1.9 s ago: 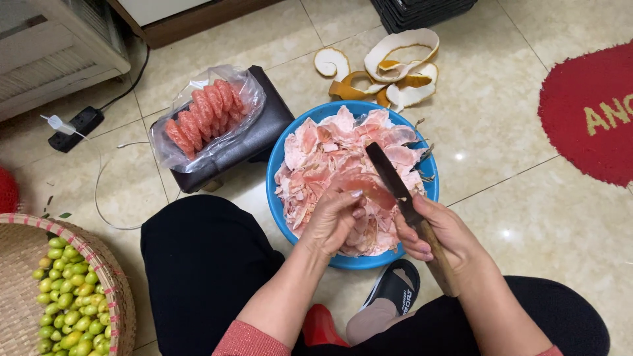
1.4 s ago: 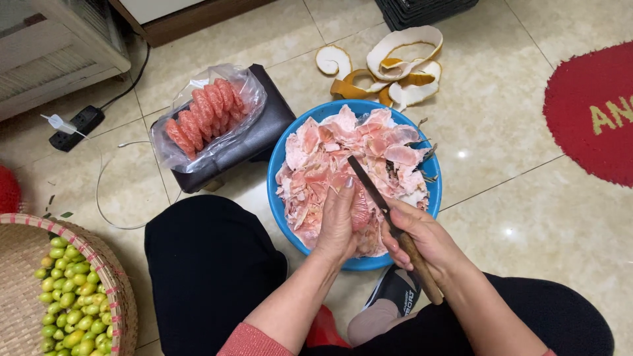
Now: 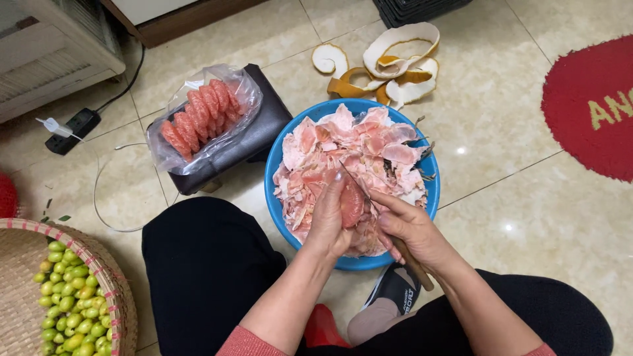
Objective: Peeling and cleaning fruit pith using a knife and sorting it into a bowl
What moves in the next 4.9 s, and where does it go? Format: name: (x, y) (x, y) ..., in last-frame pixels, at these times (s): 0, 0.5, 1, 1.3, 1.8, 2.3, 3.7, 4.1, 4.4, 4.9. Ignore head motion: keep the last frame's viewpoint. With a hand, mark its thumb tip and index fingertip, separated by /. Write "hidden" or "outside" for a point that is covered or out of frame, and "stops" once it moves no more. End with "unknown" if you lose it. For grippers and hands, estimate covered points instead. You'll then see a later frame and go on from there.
wooden-handled knife: (384, 225) (410, 209) (411, 213) (409, 210) (399, 209) (387, 225) (383, 243) stops
pink pomelo segment: (350, 203) (351, 200) (337, 193) (341, 184) (348, 187) (346, 182) (370, 210) (365, 209) (367, 215) (368, 218)
left hand: (340, 173)/(347, 182) (341, 176)/(351, 177) (324, 177)/(327, 164) (359, 183)/(346, 176) (345, 178)/(327, 174) (331, 178)/(322, 183) (364, 204)/(363, 193) (384, 219)/(369, 184) (371, 214)/(370, 188) (359, 208)/(371, 195)
right hand: (384, 216)/(372, 191) (407, 196)/(397, 164) (412, 196)/(397, 168) (409, 196)/(394, 169) (410, 194)/(376, 184) (371, 214)/(376, 194) (385, 205)/(388, 183) (386, 210)/(384, 192) (379, 213)/(377, 200) (386, 211)/(382, 189)

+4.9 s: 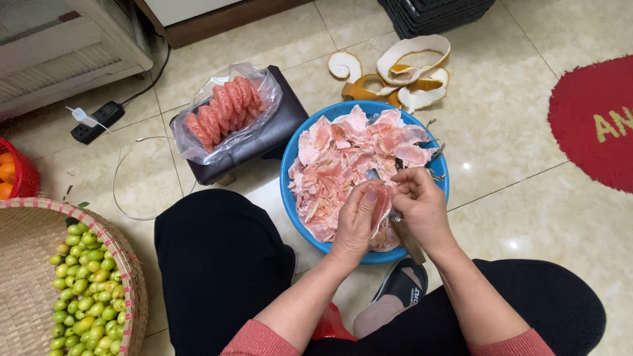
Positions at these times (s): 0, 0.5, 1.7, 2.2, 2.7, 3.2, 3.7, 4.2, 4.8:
wooden-handled knife: (396, 218) (396, 218) (396, 218) (396, 218) (396, 218) (391, 216) (357, 221) (336, 226) (339, 195)
pink pomelo segment: (379, 205) (345, 189) (343, 195) (359, 198) (329, 189) (328, 187) (323, 181) (319, 181) (326, 180)
left hand: (372, 193)/(382, 183) (331, 174)/(343, 160) (329, 172)/(343, 170) (355, 175)/(365, 174) (313, 166)/(324, 174) (314, 162)/(326, 171) (296, 160)/(320, 153) (288, 161)/(309, 152) (307, 162)/(325, 152)
right hand: (396, 200)/(392, 179) (391, 189)/(380, 197) (396, 196)/(398, 196) (375, 202)/(371, 182) (370, 225)/(369, 223) (393, 231)/(389, 192) (368, 216)/(363, 191) (338, 237)/(344, 202) (336, 217)/(342, 180)

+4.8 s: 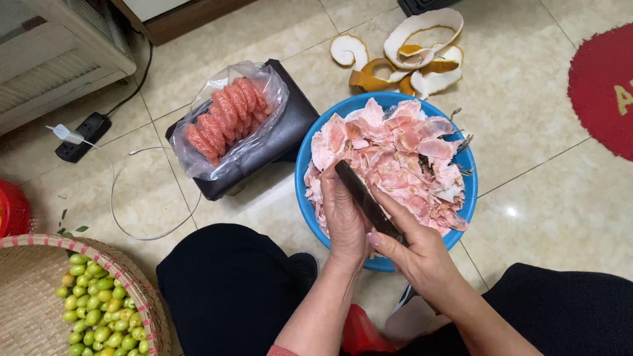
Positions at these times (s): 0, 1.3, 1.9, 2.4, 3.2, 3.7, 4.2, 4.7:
wooden-handled knife: (391, 233) (421, 238) (419, 234) (415, 233) (471, 187) (435, 233) (405, 238) (414, 223)
pink pomelo segment: (356, 198) (372, 214) (368, 214) (366, 214) (368, 216) (367, 220) (366, 221) (355, 198)
left hand: (336, 181)/(350, 164) (363, 181)/(378, 164) (366, 180)/(384, 170) (368, 181)/(387, 172) (369, 195)/(385, 182) (364, 198)/(374, 183) (363, 194)/(373, 163) (338, 172)/(342, 152)
right hand: (374, 242)/(374, 195) (405, 256)/(404, 198) (403, 253)/(399, 201) (403, 254)/(396, 204) (473, 181)/(455, 148) (432, 220)/(405, 196) (397, 244)/(387, 197) (391, 213)/(408, 182)

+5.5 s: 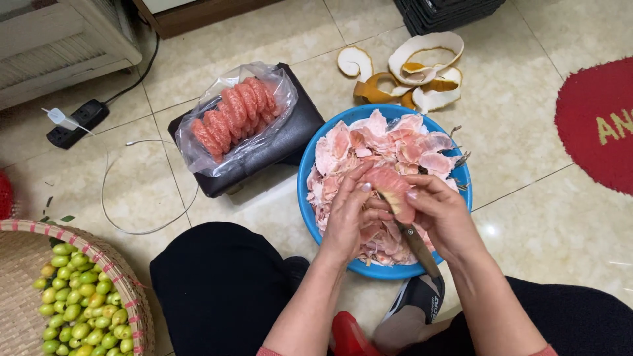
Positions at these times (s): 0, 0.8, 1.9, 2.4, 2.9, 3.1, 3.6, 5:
pink pomelo segment: (391, 193) (384, 209) (376, 199) (378, 204) stops
left hand: (370, 187)/(372, 163) (373, 191)/(378, 190) (381, 200)/(368, 193) (366, 189)/(362, 185) (367, 186)/(369, 186) (361, 184)/(362, 184) (377, 194)/(371, 188) (363, 183)/(365, 179)
right hand: (411, 193)/(408, 177) (393, 201)/(394, 197) (389, 203)/(390, 200) (391, 202)/(392, 194) (398, 202)/(397, 198) (399, 208)/(401, 200) (386, 210)/(390, 208) (396, 210)/(398, 201)

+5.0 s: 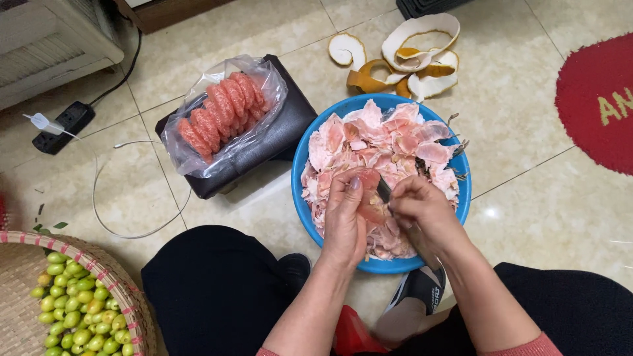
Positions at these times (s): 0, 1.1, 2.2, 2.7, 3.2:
left hand: (354, 177)/(357, 173) (362, 180)/(356, 173) (352, 178)/(355, 168) (356, 180)/(356, 167) (341, 177)/(349, 173)
right hand: (390, 202)/(392, 193) (376, 208)/(377, 198) (385, 203)/(383, 206) (373, 210)/(376, 204) (422, 194)/(423, 185)

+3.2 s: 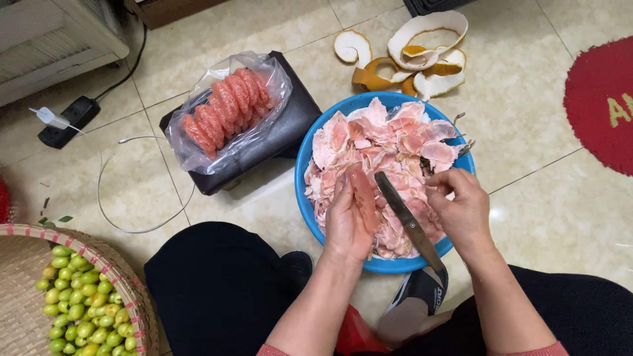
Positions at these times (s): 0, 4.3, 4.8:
pink pomelo segment: (363, 199) (322, 197) (362, 198)
left hand: (343, 176)/(351, 172) (305, 180)/(302, 175) (338, 178)/(348, 157)

